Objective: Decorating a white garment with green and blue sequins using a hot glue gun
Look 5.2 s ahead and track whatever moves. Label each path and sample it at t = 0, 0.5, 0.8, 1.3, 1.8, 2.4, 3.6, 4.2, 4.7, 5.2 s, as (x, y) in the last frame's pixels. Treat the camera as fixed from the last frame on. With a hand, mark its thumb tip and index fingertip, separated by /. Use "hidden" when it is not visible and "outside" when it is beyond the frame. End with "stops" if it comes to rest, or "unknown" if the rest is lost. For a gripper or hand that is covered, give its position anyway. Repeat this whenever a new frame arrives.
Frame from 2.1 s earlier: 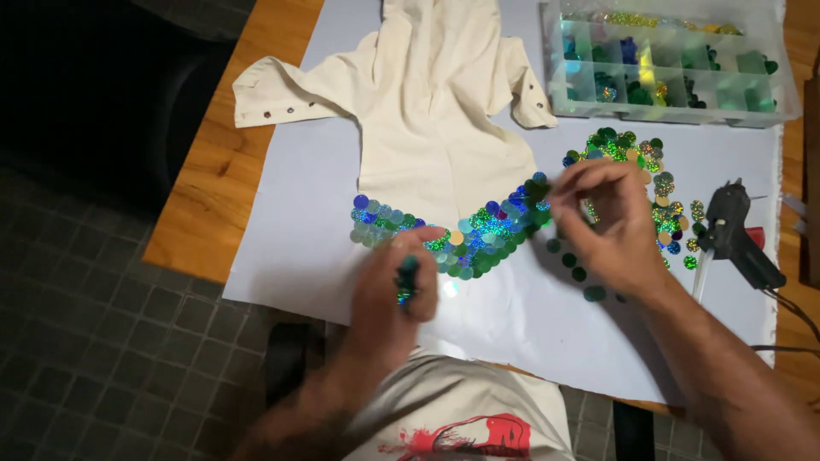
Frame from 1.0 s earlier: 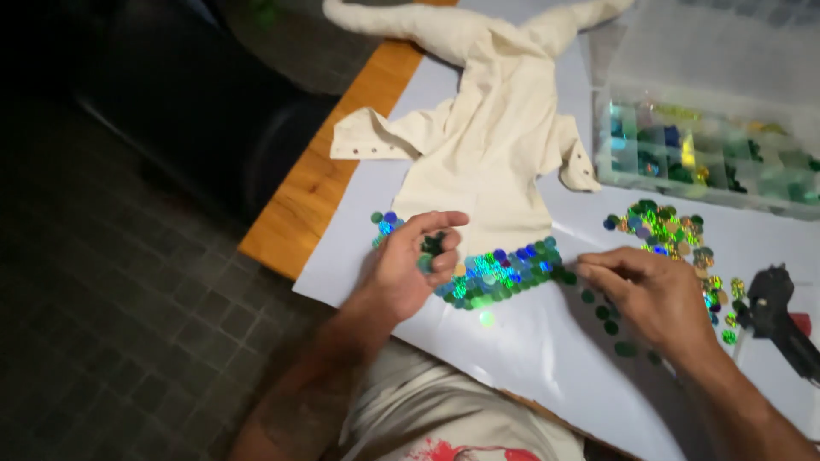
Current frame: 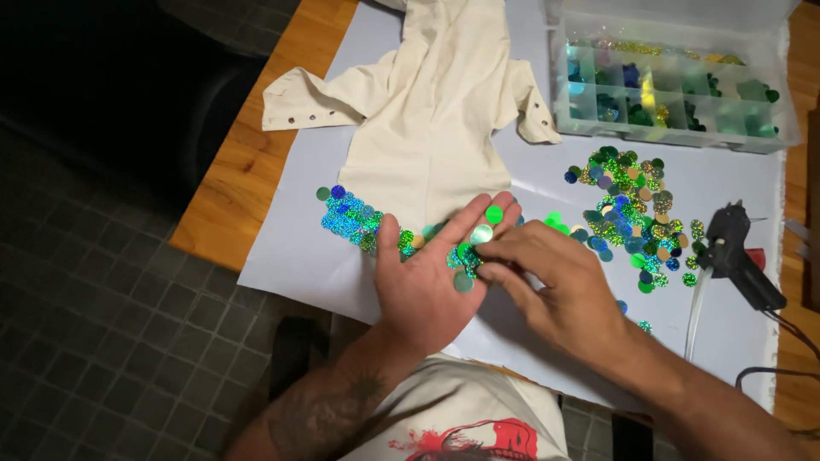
handful of green and blue sequins: (466, 259) (456, 278) (457, 315) hidden hidden hidden (454, 302) (449, 298) (432, 307) (429, 319)
green glitter sequin: hidden (475, 253) (503, 243) (511, 251) (497, 262) (504, 266) (503, 281) (499, 280) (488, 238) (472, 225)
left hand: (391, 209)/(494, 194) (401, 217)/(485, 212) (477, 264)/(488, 265) (491, 273)/(498, 275) (490, 273)/(487, 286) (484, 269)/(488, 285) (497, 290)/(499, 291) (493, 286)/(492, 285) (477, 296)/(479, 298) (475, 316)/(480, 320)
right hand: (484, 271)/(481, 252) (490, 246)/(487, 253) (514, 240)/(511, 237) (520, 251)/(515, 250) (511, 258)/(506, 260) (517, 274)/(515, 277) (511, 289)/(514, 293) (511, 280)/(510, 284) (499, 234)/(500, 246) (483, 221)/(482, 230)

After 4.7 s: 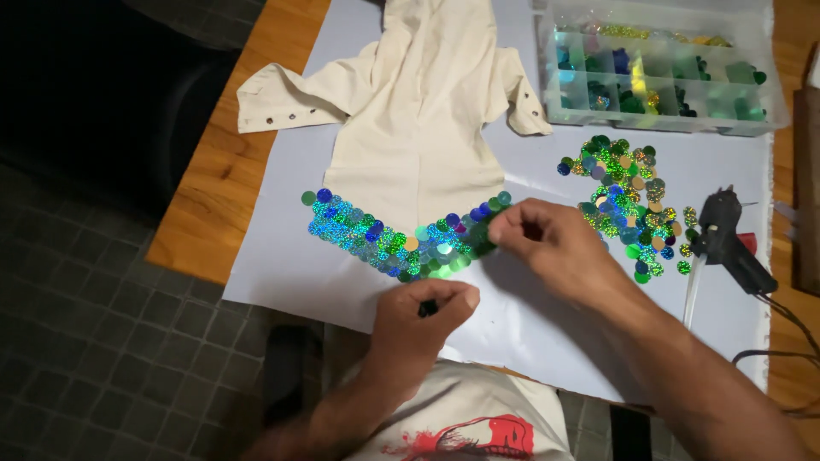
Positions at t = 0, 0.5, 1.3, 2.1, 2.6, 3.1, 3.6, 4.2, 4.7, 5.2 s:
handful of green and blue sequins: (428, 307) (425, 320) hidden (401, 308) (431, 313) (454, 331) (454, 332) (463, 333) (456, 329) (452, 327)
green glitter sequin: (482, 234) (464, 220) (467, 214) (462, 215) stops
shiny bright green sequin: hidden hidden hidden hidden hidden hidden (476, 304) (484, 306) (493, 281) (487, 223)
left hand: (473, 294)/(475, 296) (472, 315)/(477, 318) (435, 306)/(452, 306) (348, 263)/(429, 240) (367, 262)/(446, 233) (391, 283)/(472, 262) (389, 279)/(486, 273) (410, 278)/(494, 275) (419, 277)/(492, 270) (427, 281)/(490, 279)
right hand: (493, 230)/(495, 241) (475, 216)/(475, 225) (489, 221)/(473, 209) (475, 225)/(462, 212) (456, 297)/(450, 276) (464, 314)/(469, 292) (494, 290)/(500, 289) (496, 300)/(502, 296) (500, 276)/(503, 280) (492, 222)/(497, 226)

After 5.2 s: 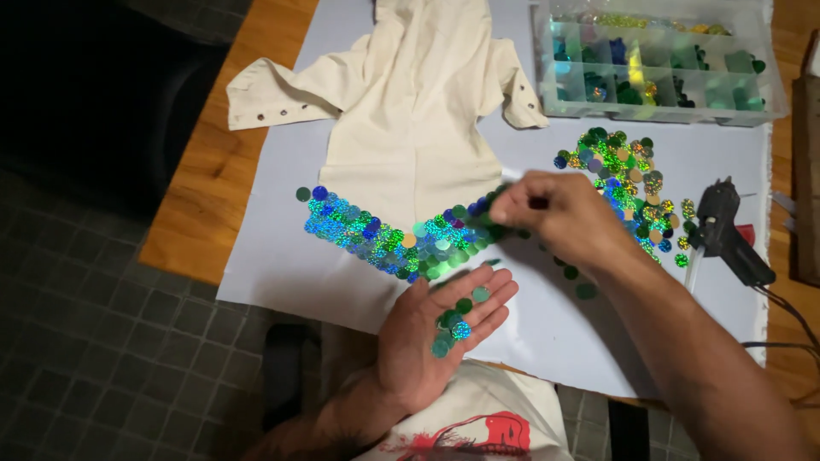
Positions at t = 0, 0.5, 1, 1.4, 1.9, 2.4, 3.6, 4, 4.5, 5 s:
shiny bright green sequin: (488, 218) (466, 208) stops
left hand: (428, 278)/(491, 275) (424, 275)/(493, 275) (422, 277)/(493, 276) (421, 275)/(491, 276) (399, 265)/(483, 259) (406, 258)/(492, 250) (401, 262)/(479, 253) (426, 274)/(483, 259) (488, 290)/(482, 313) (473, 277)/(478, 320)
right hand: (493, 216)/(498, 220) (472, 200)/(470, 204) (471, 204)/(482, 197) (467, 202)/(479, 200) (523, 222)/(525, 228) (475, 334)/(481, 305) (508, 256)/(515, 267) (505, 258)/(508, 267) (690, 223)/(705, 209) (720, 277)/(735, 220)

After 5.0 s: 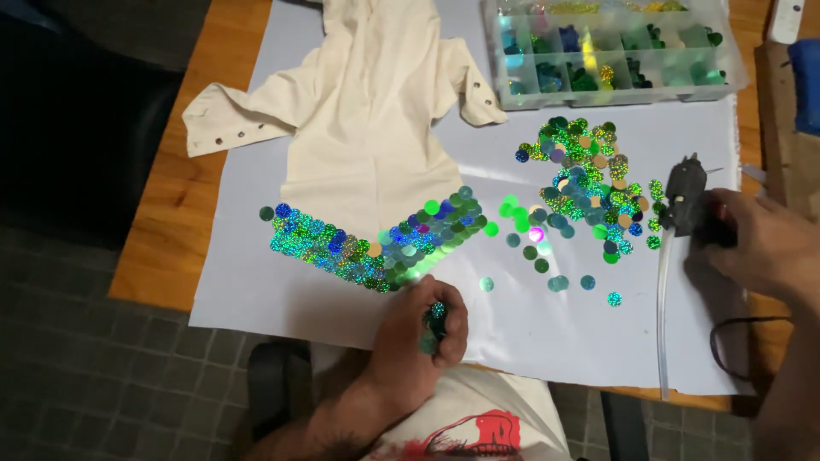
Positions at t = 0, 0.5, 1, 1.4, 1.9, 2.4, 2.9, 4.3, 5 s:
black hot glue gun: (692, 205) (657, 200) (437, 192) (315, 180) (390, 183) (434, 179) (474, 162) (480, 182) (719, 208)
handful of green and blue sequins: (434, 325) (459, 339) hidden hidden hidden hidden hidden hidden hidden
left hand: (441, 279)/(446, 323) (482, 308)/(485, 329) (609, 261)/(608, 204) (563, 173)/(585, 134) (527, 152)/(547, 152) (537, 148)/(557, 155) (552, 144)/(566, 150) (581, 177)/(575, 185) (558, 348)/(572, 310)
right hand: (702, 255)/(713, 196) (633, 219)/(649, 217) (538, 225)/(491, 199) (483, 198)/(502, 177) (503, 196)/(533, 188) (526, 185)/(547, 177) (533, 193)/(547, 183) (542, 189)/(550, 159) (724, 251)/(744, 191)

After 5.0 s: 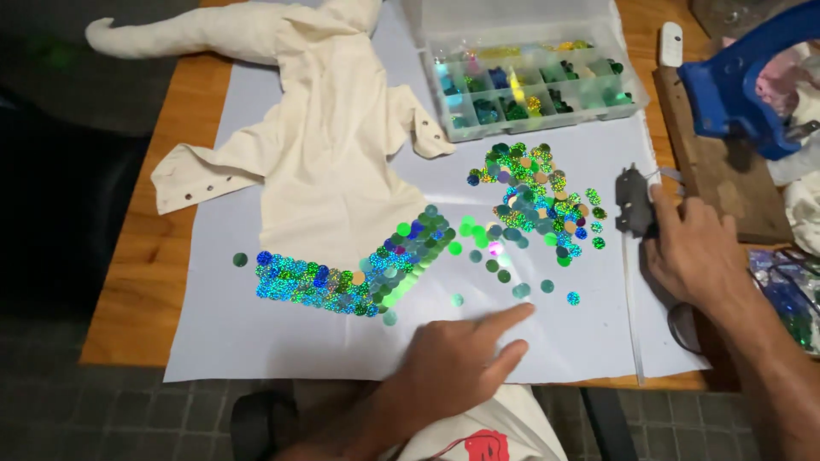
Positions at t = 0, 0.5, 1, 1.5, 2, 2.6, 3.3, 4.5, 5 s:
gold sequin: hidden hidden hidden (461, 278) (454, 289) (435, 278) (422, 223) (410, 226) (411, 223)
left hand: (520, 348)/(527, 311) (474, 342)/(481, 321) (465, 320)/(472, 308) (452, 284)/(454, 279) (452, 290)/(453, 303) (435, 284)/(440, 295) (445, 305)/(439, 327) (456, 319)/(452, 323) (456, 319)/(452, 321)
right hand: (655, 245)/(660, 191) (546, 182)/(546, 172) (547, 184)/(550, 193) (465, 261)/(469, 272) (454, 272)/(455, 283) (442, 258)/(445, 270) (430, 220)/(438, 231) (411, 224)/(412, 220) (439, 213)/(462, 211)

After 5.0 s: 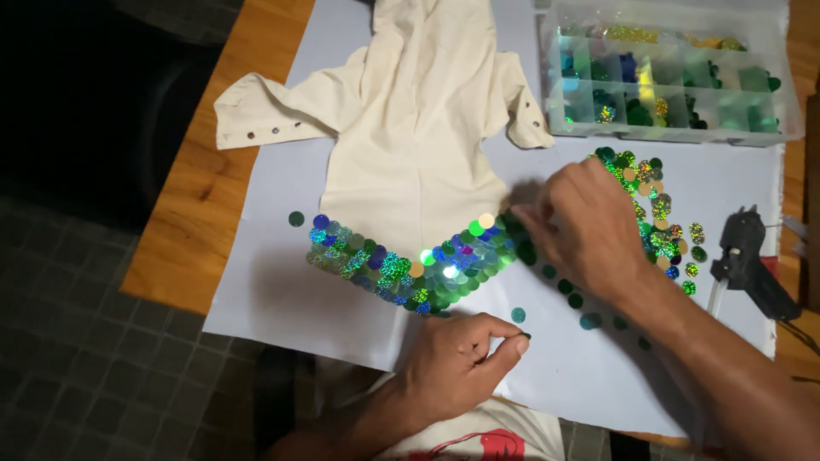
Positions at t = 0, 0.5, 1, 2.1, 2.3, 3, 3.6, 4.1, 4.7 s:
green glitter sequin: (527, 337) (525, 335) (507, 313) (505, 288) (511, 294) (519, 303) (518, 313) (518, 242) (491, 216)
left hand: (520, 342)/(513, 341) (521, 341)/(514, 341) (504, 318)/(506, 324) (497, 291)/(473, 329) (502, 298)/(481, 329) (512, 321)/(506, 314) (500, 308)/(499, 312) (483, 280)/(485, 281) (467, 207)/(476, 198)
right hand: (521, 217)/(552, 222) (533, 267)/(522, 253) (530, 257)/(520, 251) (539, 278)/(546, 277) (535, 294)/(543, 297) (531, 308)/(520, 304) (531, 319)/(537, 333) (530, 248)/(531, 262) (490, 212)/(502, 210)

